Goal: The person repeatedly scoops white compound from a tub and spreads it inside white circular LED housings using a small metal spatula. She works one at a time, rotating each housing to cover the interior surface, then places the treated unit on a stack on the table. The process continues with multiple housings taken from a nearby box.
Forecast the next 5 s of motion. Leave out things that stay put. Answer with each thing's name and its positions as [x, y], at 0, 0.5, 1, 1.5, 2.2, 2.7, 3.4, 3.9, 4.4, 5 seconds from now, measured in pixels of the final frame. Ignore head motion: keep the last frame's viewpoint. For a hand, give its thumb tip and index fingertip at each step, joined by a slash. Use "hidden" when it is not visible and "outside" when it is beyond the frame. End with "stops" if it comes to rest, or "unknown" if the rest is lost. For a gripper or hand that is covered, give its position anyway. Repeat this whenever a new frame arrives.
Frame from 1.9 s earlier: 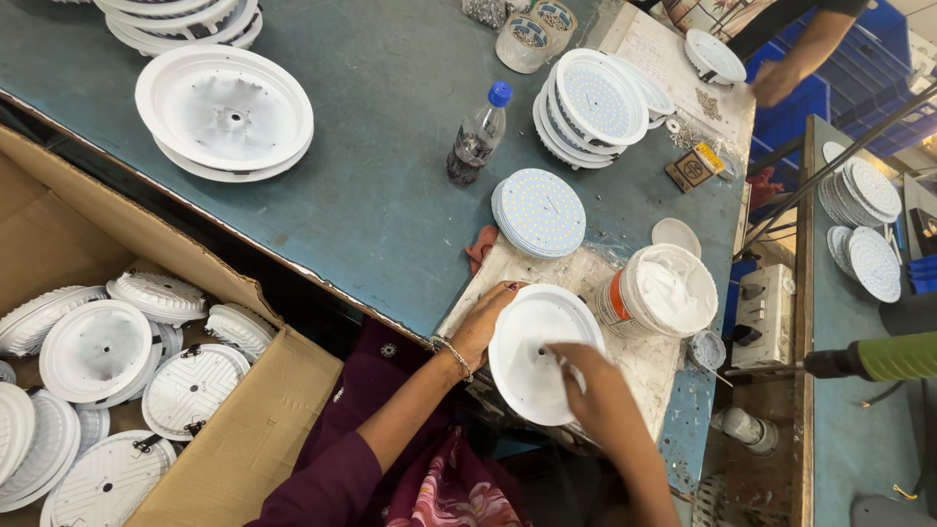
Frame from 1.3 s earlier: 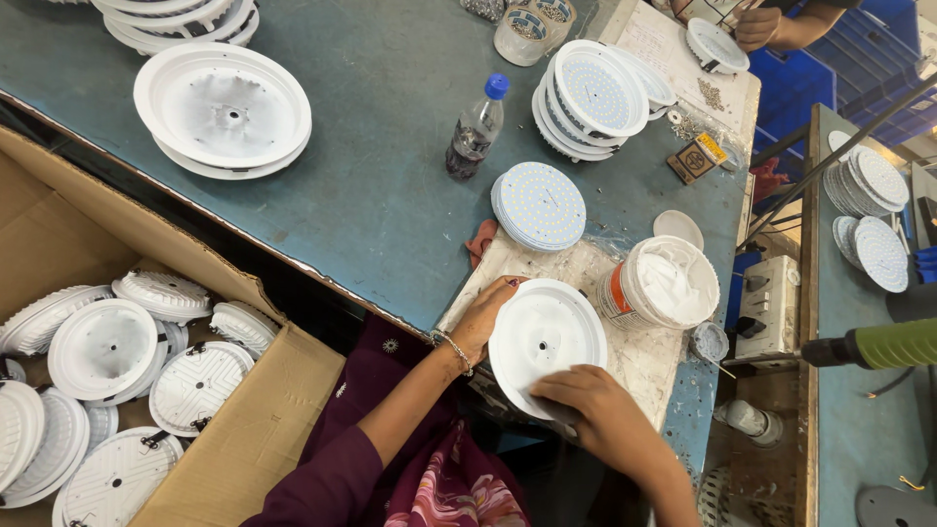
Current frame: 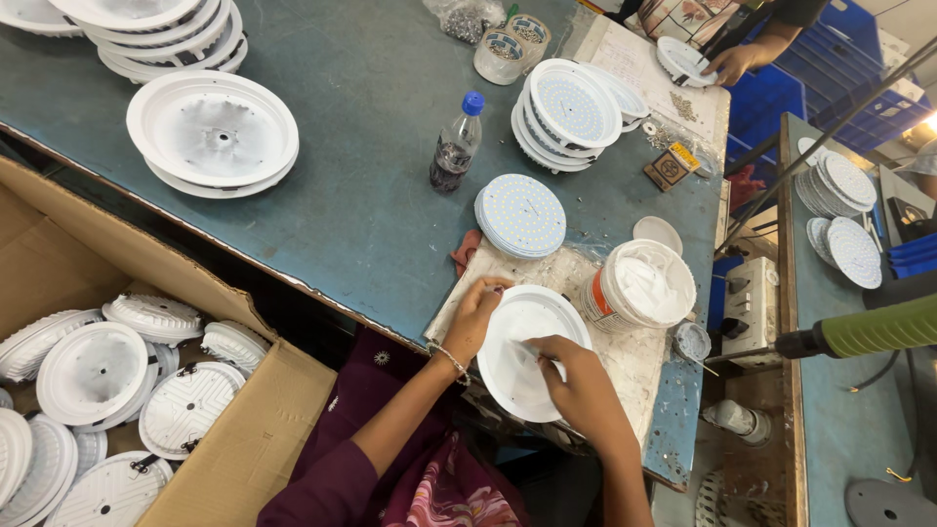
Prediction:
small metal spatula: [533, 354] [591, 345] [665, 328] [674, 269] [663, 266] [669, 283] [665, 305] [541, 352] [540, 402] [583, 379]
round LED circuit board: [523, 212] [526, 205] [533, 196] [532, 333] [529, 334] [530, 333] [530, 331] [533, 360] [522, 368] [533, 380]
left hand: [499, 286]/[511, 282] [568, 252]/[549, 165] [580, 229]/[547, 143] [486, 296]/[564, 297] [473, 297]/[555, 292] [478, 296]/[556, 294] [482, 295]/[554, 294] [496, 339]/[554, 331] [490, 340]/[544, 342] [518, 355]/[546, 353]
right hand: [546, 366]/[533, 348] [600, 353]/[589, 340] [667, 335]/[658, 324] [681, 279]/[678, 256] [661, 272]/[672, 243] [674, 286]/[676, 264] [676, 314]/[686, 300] [543, 393]/[544, 345] [545, 424]/[543, 388] [574, 378]/[579, 353]

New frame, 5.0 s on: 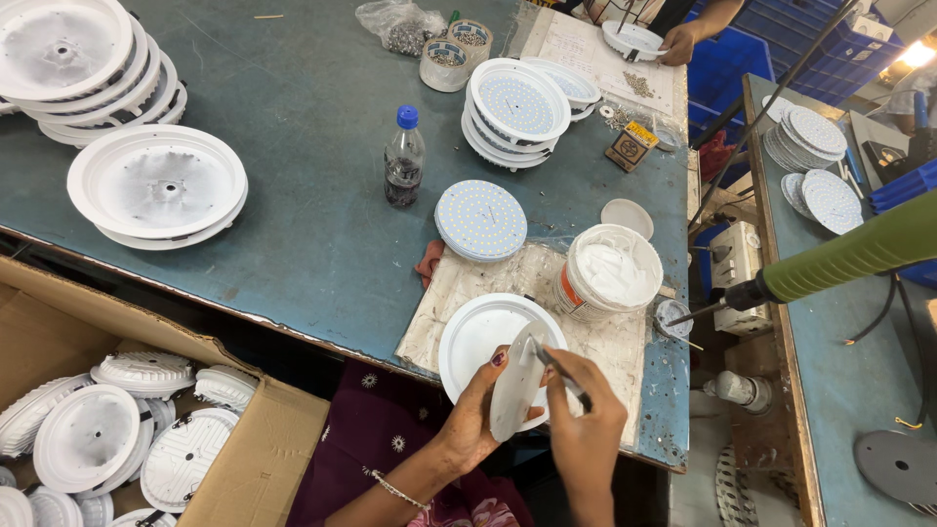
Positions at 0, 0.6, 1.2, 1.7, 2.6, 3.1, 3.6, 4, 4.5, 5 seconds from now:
small metal spatula: [559, 373] [573, 366] [578, 369] [556, 416] [565, 411] [553, 412] [572, 404] [550, 400] [536, 436] [540, 396]
round LED circuit board: [518, 381] [528, 384] [531, 383] [528, 379] [525, 375] [522, 377] [517, 363] [524, 373] [504, 356] [506, 357]
left hand: [494, 359]/[527, 351] [512, 364]/[537, 357] [517, 361]/[541, 355] [514, 350]/[534, 354] [493, 332]/[545, 347] [487, 333]/[544, 342] [491, 351]/[516, 314] [515, 399]/[522, 313] [491, 373]/[496, 301] [490, 374]/[501, 305]
right hand: [550, 373]/[551, 347] [560, 362]/[567, 346] [566, 365]/[574, 353] [542, 405]/[548, 384] [560, 404]/[563, 387] [552, 414]/[549, 390] [562, 404]/[565, 392] [542, 400]/[546, 384] [531, 432]/[535, 408] [527, 395]/[533, 381]

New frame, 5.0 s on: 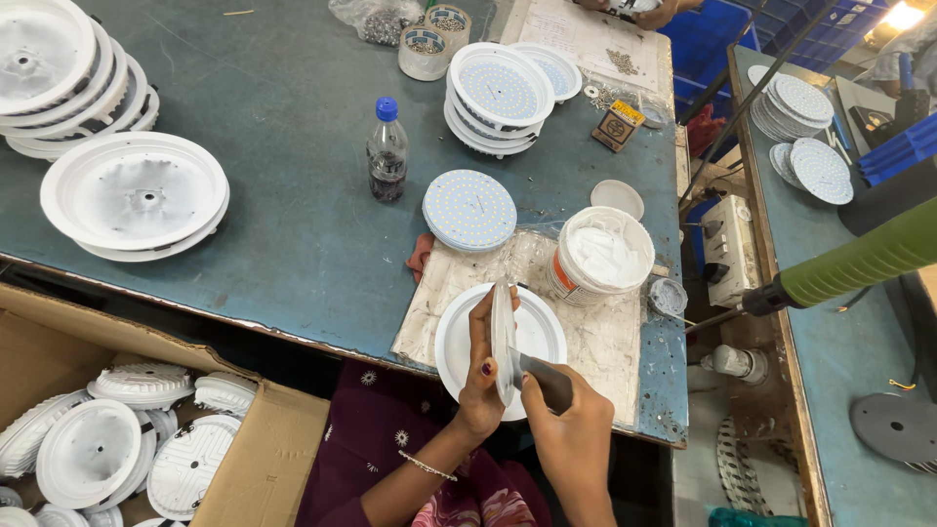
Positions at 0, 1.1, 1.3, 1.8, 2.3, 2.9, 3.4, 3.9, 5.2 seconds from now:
small metal spatula: [540, 379] [533, 382] [564, 344] [517, 389] [524, 381] [574, 362] [533, 396] hidden [605, 346]
round LED circuit board: [504, 343] [511, 349] [507, 344] [508, 347] [514, 353] [512, 358] [499, 350] [511, 348] [486, 422]
left hand: [488, 361]/[496, 290] [486, 348]/[511, 302] [469, 327]/[521, 313] [469, 323]/[526, 318] [472, 312]/[525, 312] [465, 315]/[531, 315] [457, 318]/[511, 309] [470, 320]/[528, 323] [428, 476]/[532, 400]
right hand: [528, 379]/[533, 365] [517, 363]/[523, 337] [546, 344]/[550, 317] [524, 392]/[508, 362] [529, 380]/[506, 355] [570, 361]/[556, 334] [544, 405]/[532, 378] [511, 375]/[503, 334] [621, 351]/[610, 343]

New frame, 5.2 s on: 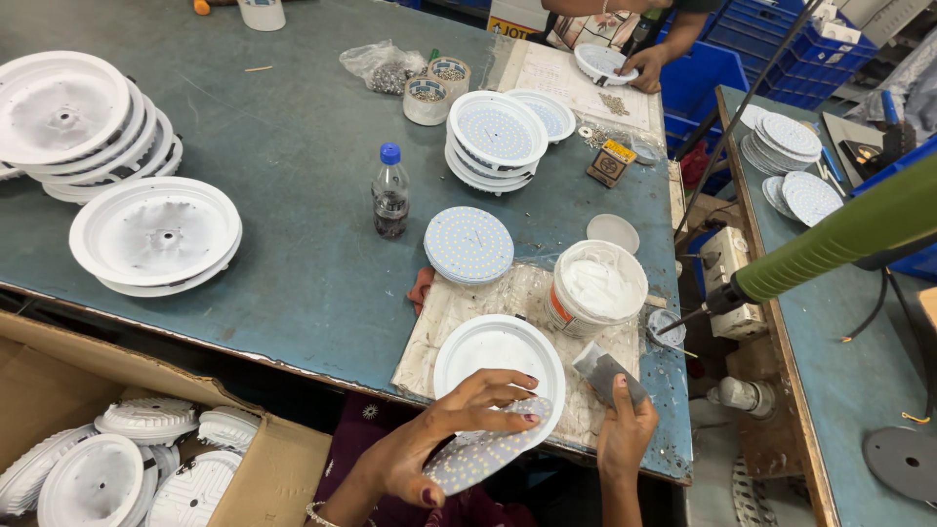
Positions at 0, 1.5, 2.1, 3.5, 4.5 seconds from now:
white round LED housing: [499, 379] [499, 379] [499, 379] [499, 379] [476, 274]
round LED circuit board: [485, 446] [499, 382] [499, 382] [499, 382] [484, 274]
left hand: [426, 497]/[529, 425] outside/[725, 526] outside [383, 379]/[371, 312] [421, 293]/[420, 267]
right hand: [624, 381]/[613, 373] [613, 369]/[603, 362] [619, 374]/[608, 367] [614, 382]/[597, 374] [604, 375]/[587, 368]

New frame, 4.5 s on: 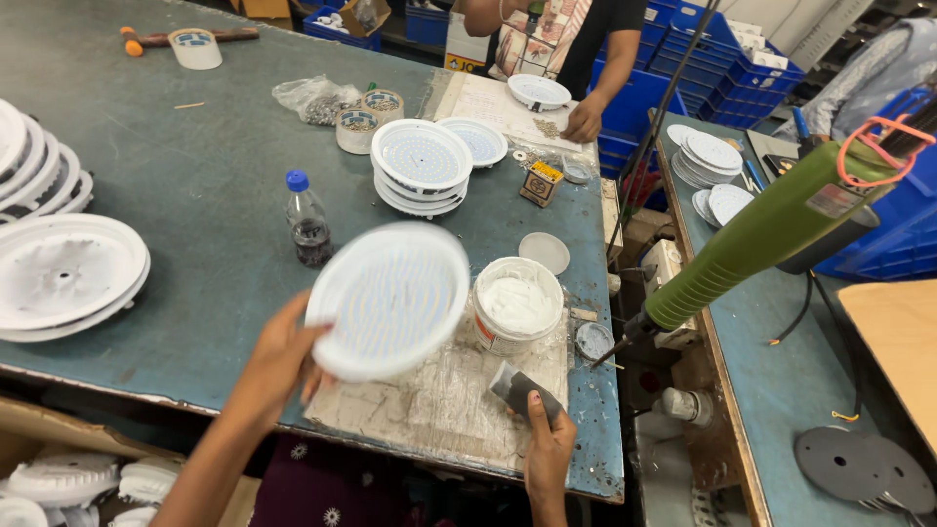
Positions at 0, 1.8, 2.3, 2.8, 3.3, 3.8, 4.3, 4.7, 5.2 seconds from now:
small metal spatula: [524, 394] hidden hidden [521, 393] [526, 408] [534, 399] [552, 398] [550, 403] [543, 407]
white round LED housing: [388, 302] hidden [519, 215] stops
round LED circuit board: [391, 302] hidden hidden [506, 218] stops
white round LED housing: outside outside outside outside outside [437, 406] [431, 413] [429, 409] [437, 413]
left hand: [329, 325]/[334, 298] outside outside outside [98, 493]/[117, 479] [408, 355]/[415, 351] [405, 369]/[423, 348] [398, 355]/[426, 362] [415, 357]/[437, 352]

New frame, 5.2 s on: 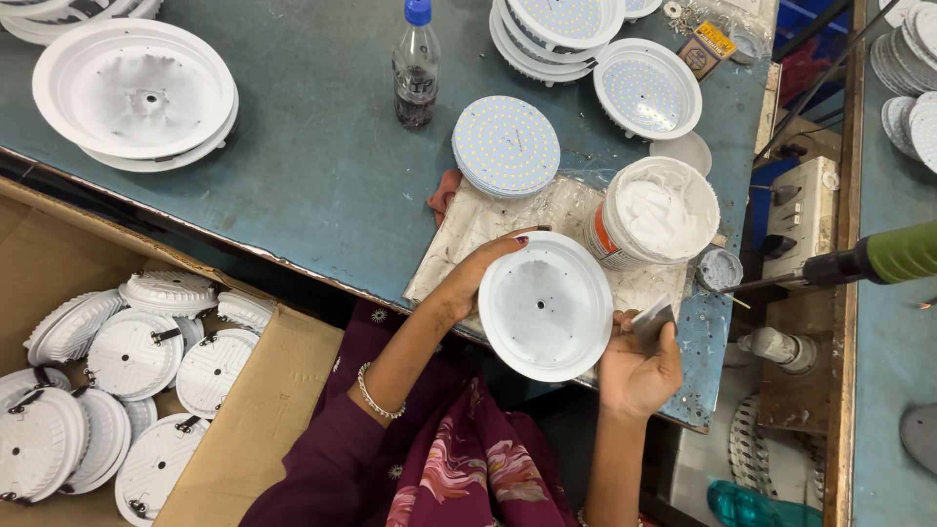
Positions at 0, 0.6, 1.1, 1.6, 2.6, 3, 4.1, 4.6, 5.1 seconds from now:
small metal spatula: [653, 322] [651, 318] [641, 318] [642, 313] [643, 310] [642, 312] [635, 309] [624, 314] [612, 321]
white round LED housing: [545, 306] [544, 306] [541, 309] [541, 307] [536, 313] [535, 312] [535, 317] [537, 321] [541, 333]
left hand: [521, 239]/[540, 237] [509, 407]/[541, 361] [522, 384]/[555, 381] [498, 381]/[499, 362] [550, 423]/[578, 375] [583, 379]/[602, 326] [518, 253]/[501, 259] [505, 258]/[521, 250] [507, 262]/[526, 258]
right hand: [673, 329]/[658, 318] [670, 325]/[655, 308] [661, 321]/[646, 298] [662, 317]/[653, 295] [660, 315]/[650, 297] [660, 316]/[647, 297] [653, 315]/[644, 297] [645, 318]/[636, 301] [630, 325]/[614, 317]

